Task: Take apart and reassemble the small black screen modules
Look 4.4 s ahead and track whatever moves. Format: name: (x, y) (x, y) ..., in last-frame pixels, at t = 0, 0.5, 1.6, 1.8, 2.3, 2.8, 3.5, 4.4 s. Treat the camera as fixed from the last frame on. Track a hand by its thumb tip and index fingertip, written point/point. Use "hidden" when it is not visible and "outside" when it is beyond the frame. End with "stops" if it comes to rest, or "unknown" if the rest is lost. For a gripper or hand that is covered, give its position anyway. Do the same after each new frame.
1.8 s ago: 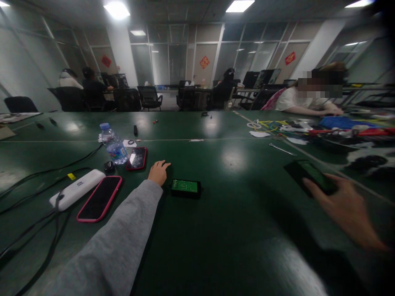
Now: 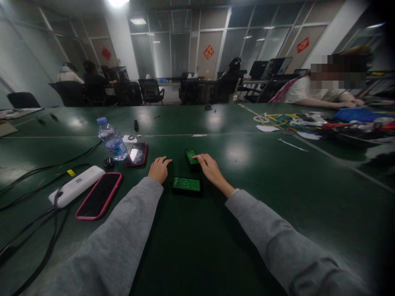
right hand: (200, 156)/(194, 158) (198, 157)/(193, 156) (189, 168)/(190, 154) (190, 168)/(191, 154) (192, 167)/(193, 153) (194, 165)/(195, 153) (198, 161)/(202, 151) (190, 167)/(196, 151)

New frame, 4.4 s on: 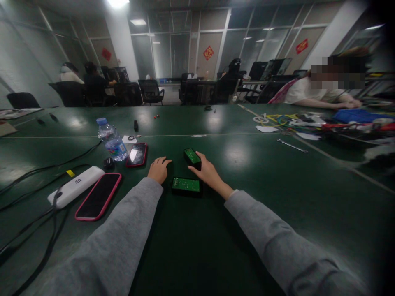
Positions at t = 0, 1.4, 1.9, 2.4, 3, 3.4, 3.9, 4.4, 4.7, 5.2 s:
green circuit board with small screen: (192, 155) (187, 160) stops
left hand: (164, 167)/(171, 161) (181, 158)/(179, 152) (182, 160)/(180, 153) (183, 162)/(180, 153) (182, 162)/(180, 152) (181, 162)/(180, 152) stops
right hand: (189, 167)/(196, 151) (193, 170)/(189, 155) (194, 169)/(190, 156) stops

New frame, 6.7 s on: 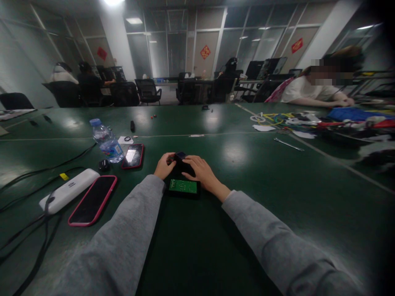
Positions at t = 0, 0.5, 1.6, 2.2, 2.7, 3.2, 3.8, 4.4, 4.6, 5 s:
green circuit board with small screen: hidden hidden (184, 162) (182, 160) (180, 156) (179, 155) (179, 153) stops
black plastic module case: (183, 162) (185, 161) (200, 154) (199, 150) (199, 150) (197, 152) (196, 152) (196, 152) stops
left hand: (175, 162)/(176, 154) (175, 162)/(176, 154) (176, 162)/(176, 153) (177, 160)/(175, 152) (183, 166)/(175, 149) (181, 166)/(176, 152) (180, 163)/(176, 155) stops
right hand: (184, 173)/(183, 161) (187, 170)/(186, 157) (201, 159)/(203, 151) (188, 166)/(186, 164) (193, 162)/(189, 155) (200, 161)/(199, 152) (197, 160)/(196, 152) (197, 159)/(196, 156) (198, 159)/(194, 155) (196, 160)/(192, 154)

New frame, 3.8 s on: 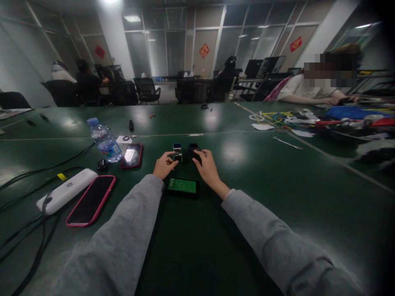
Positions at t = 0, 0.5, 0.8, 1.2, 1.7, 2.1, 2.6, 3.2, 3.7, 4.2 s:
green circuit board with small screen: (182, 186) (182, 186) (182, 186) (182, 186) (182, 186) (182, 186) (182, 184) (189, 172) (187, 171) hidden
black plastic module case: (183, 191) (183, 191) (183, 191) (183, 191) (183, 191) (183, 191) (182, 189) (190, 175) (190, 172) (192, 166)
left hand: (179, 162)/(175, 154) (178, 162)/(176, 155) (177, 161)/(175, 154) (177, 161)/(175, 154) (177, 161)/(176, 154) (174, 157)/(172, 152) (174, 160)/(173, 156) (180, 165)/(181, 160) stops
right hand: (196, 159)/(195, 151) (197, 158)/(195, 155) (197, 158)/(194, 154) (195, 159)/(191, 153) (196, 159)/(191, 153) (195, 160)/(190, 158) (184, 196)/(181, 180) (190, 181)/(190, 166) (189, 178)/(191, 164) (196, 175)/(194, 166)

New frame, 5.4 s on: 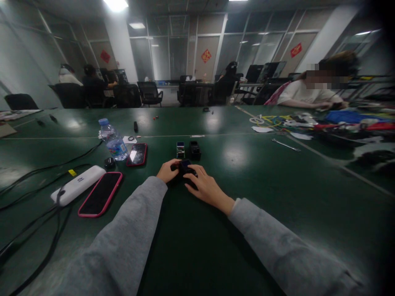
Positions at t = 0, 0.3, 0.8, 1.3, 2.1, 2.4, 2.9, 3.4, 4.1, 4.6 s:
green circuit board with small screen: hidden hidden hidden (191, 172) (192, 172) (192, 172) (190, 171) (187, 169) (212, 148) (210, 146)
black plastic module case: (186, 170) (187, 169) (189, 162) (223, 148) (223, 149) (222, 149) (228, 151) stops
left hand: (178, 170)/(184, 162) (179, 172)/(184, 162) (181, 172)/(183, 161) (182, 172)/(184, 164) (181, 172)/(184, 164) (181, 171)/(184, 164) (181, 171)/(184, 164) (178, 166)/(182, 160) (177, 165)/(180, 159) (176, 160)/(176, 154)
right hand: (188, 186)/(184, 176) (190, 183)/(185, 175) (194, 178)/(188, 172) (223, 154)/(221, 148) (223, 156)/(221, 149) (223, 156)/(222, 148) (196, 163)/(194, 155) (190, 175)/(186, 159) (210, 154)/(213, 143) (211, 148)/(211, 140)

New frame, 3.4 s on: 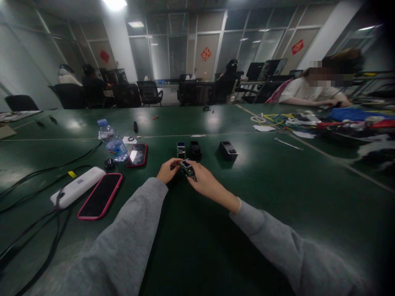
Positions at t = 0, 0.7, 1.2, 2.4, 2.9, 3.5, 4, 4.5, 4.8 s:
green circuit board with small screen: (188, 169) (213, 148) (212, 146) (214, 149) (214, 149) (212, 148) (210, 148) stops
left hand: (179, 167)/(183, 161) (178, 165)/(181, 160) (177, 160)/(177, 154) (180, 159)/(183, 153) (180, 159)/(183, 153) (174, 152)/(176, 149) stops
right hand: (192, 175)/(187, 159) (211, 153)/(215, 142) (213, 148)/(212, 140) (197, 158)/(192, 150) (199, 159)/(190, 150) (215, 149)/(213, 144) (210, 151)/(210, 145) stops

